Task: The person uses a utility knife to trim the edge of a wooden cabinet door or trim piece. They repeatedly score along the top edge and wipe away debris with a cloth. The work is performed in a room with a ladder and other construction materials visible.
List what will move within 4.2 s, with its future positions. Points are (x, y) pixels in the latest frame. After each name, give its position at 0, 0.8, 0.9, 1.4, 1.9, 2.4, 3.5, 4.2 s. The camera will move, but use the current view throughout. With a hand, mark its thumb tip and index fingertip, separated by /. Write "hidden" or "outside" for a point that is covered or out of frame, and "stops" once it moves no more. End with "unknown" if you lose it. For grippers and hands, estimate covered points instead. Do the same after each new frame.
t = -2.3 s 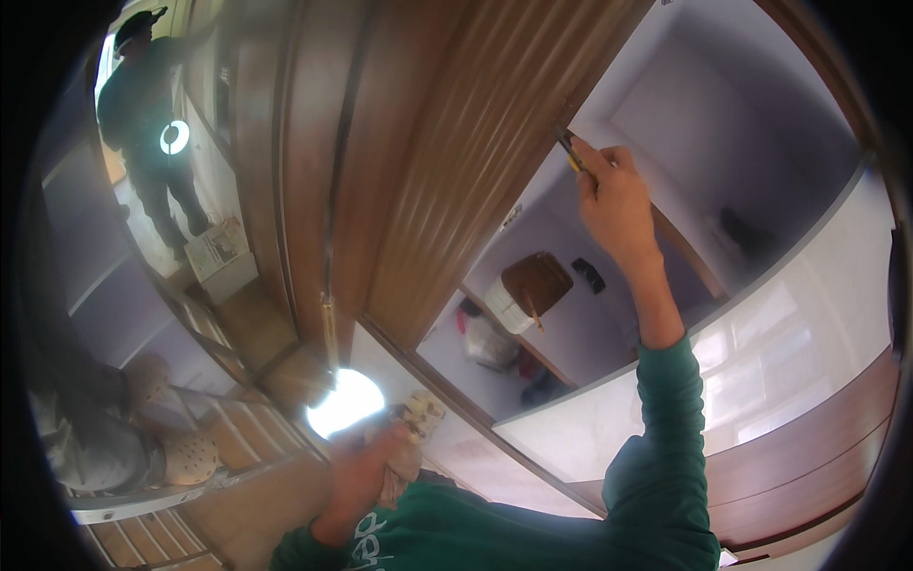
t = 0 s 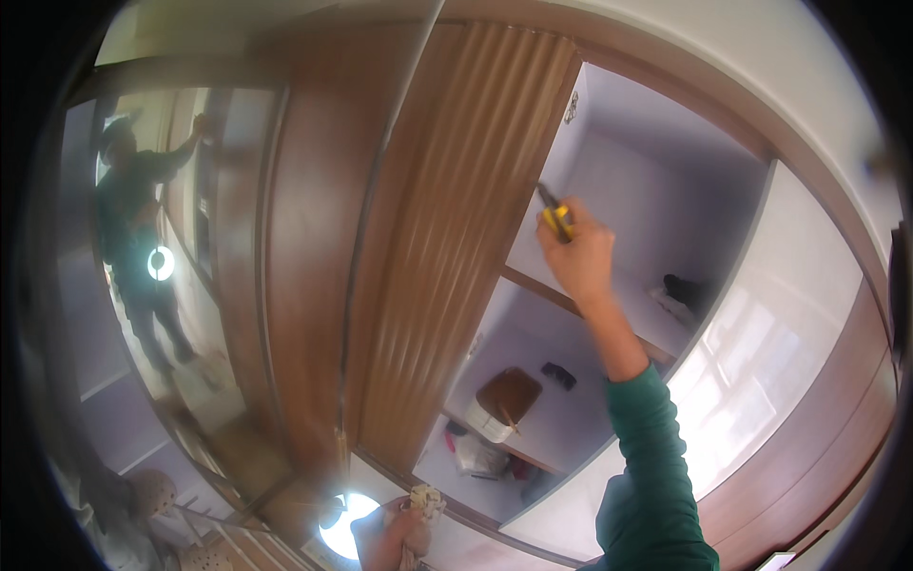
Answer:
yellow and black utility knife: (559, 217) (596, 53) (579, 54) (580, 32) (577, 33) (577, 33) (541, 23) (533, 22)
stained patterned cloth: (422, 511) (449, 506) (452, 501) (462, 495) (465, 490) (463, 489) (455, 496) (455, 494)
left hand: (411, 510)/(409, 498) (440, 504)/(442, 495) (443, 500)/(444, 491) (456, 496)/(458, 489) (456, 491)/(459, 485) (453, 490)/(458, 484) (448, 499)/(452, 494) (445, 498)/(448, 490)
right hand: (539, 219)/(555, 208) (596, 59)/(596, 39) (583, 60)/(583, 40) (591, 39)/(584, 26) (589, 37)/(585, 30) (592, 46)/(590, 37) (549, 26)/(551, 23) (544, 27)/(546, 23)

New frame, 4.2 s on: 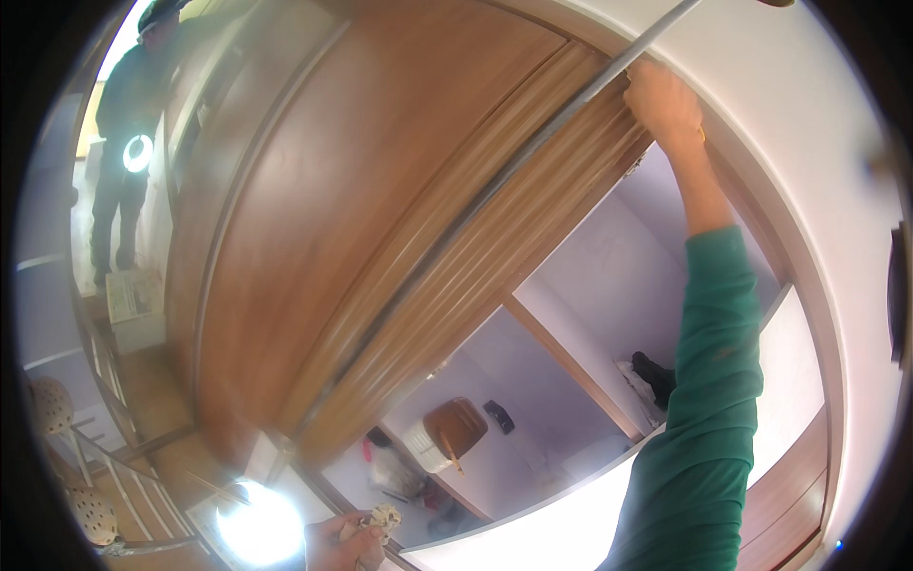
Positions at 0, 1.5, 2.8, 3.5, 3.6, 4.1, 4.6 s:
yellow and black utility knife: (629, 74) (638, 64) (556, 80) (544, 52) (545, 52) (546, 46) (529, 37)
stained patterned cloth: (381, 524) (371, 521) (347, 536) hidden hidden hidden hidden
left hand: (371, 526)/(373, 517) (364, 523)/(365, 514) (336, 541)/(334, 526) (297, 554)/(295, 541) (298, 554)/(294, 540) (288, 548)/(280, 531) (287, 550)/(279, 532)
right hand: (639, 84)/(639, 81) (647, 65)/(641, 62) (550, 96)/(555, 94) (534, 64)/(595, 62) (536, 63)/(595, 64) (539, 58)/(583, 61) (522, 48)/(532, 50)

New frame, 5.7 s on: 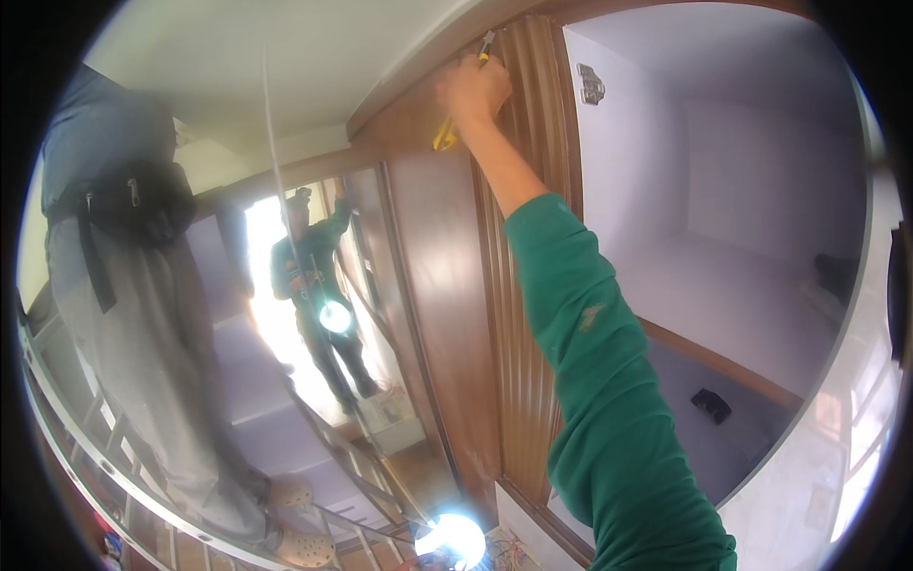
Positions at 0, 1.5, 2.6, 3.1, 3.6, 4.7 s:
yellow and black utility knife: (465, 94) (465, 92) (463, 92) (479, 157) (586, 33) (571, 501)
left hand: outside/(441, 558) (429, 565)/(434, 556) (429, 566)/(428, 553) outside/(465, 556) outside/(477, 562) (385, 534)/(406, 513)
right hand: (469, 58)/(462, 67) (471, 61)/(467, 65) (469, 58)/(464, 66) (491, 104)/(476, 116) (560, 30)/(569, 38) (537, 500)/(539, 494)

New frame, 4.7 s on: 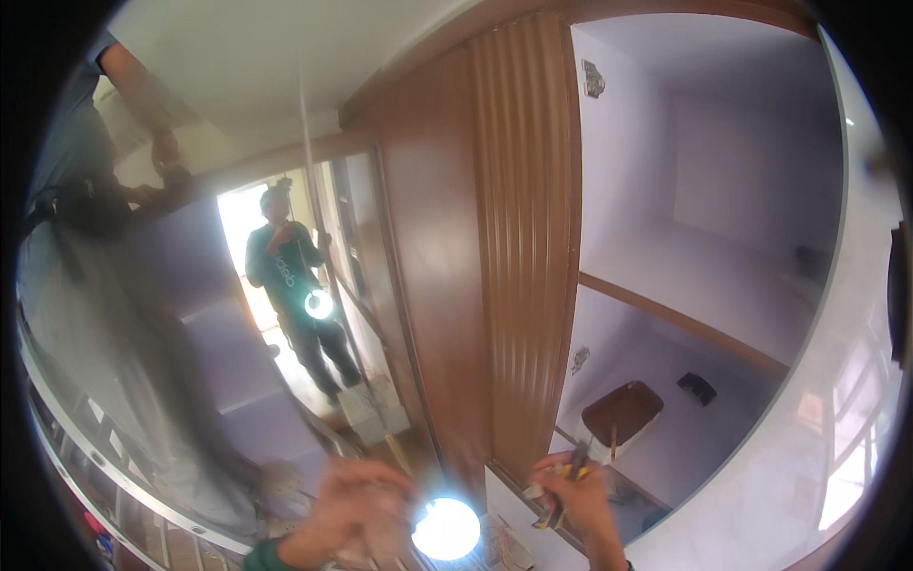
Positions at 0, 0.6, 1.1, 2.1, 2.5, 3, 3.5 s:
yellow and black utility knife: (571, 475) (565, 474) (583, 481) (577, 499) (581, 503) (579, 510) (587, 499)
stained patterned cloth: (388, 525) outside (504, 6) (505, 11) (492, 20) (514, 14) (478, 29)
left hand: (399, 508)/(418, 486) (499, 10)/(493, 3) (508, 10)/(498, 0) (519, 10)/(497, 3) (506, 25)/(486, 17) (533, 9)/(509, 7) (497, 22)/(475, 21)
right hand: (538, 474)/(538, 469) (539, 471)/(534, 464) (560, 485)/(556, 480) (559, 500)/(557, 502) (561, 509)/(557, 504) (562, 512)/(559, 509) (572, 507)/(568, 507)

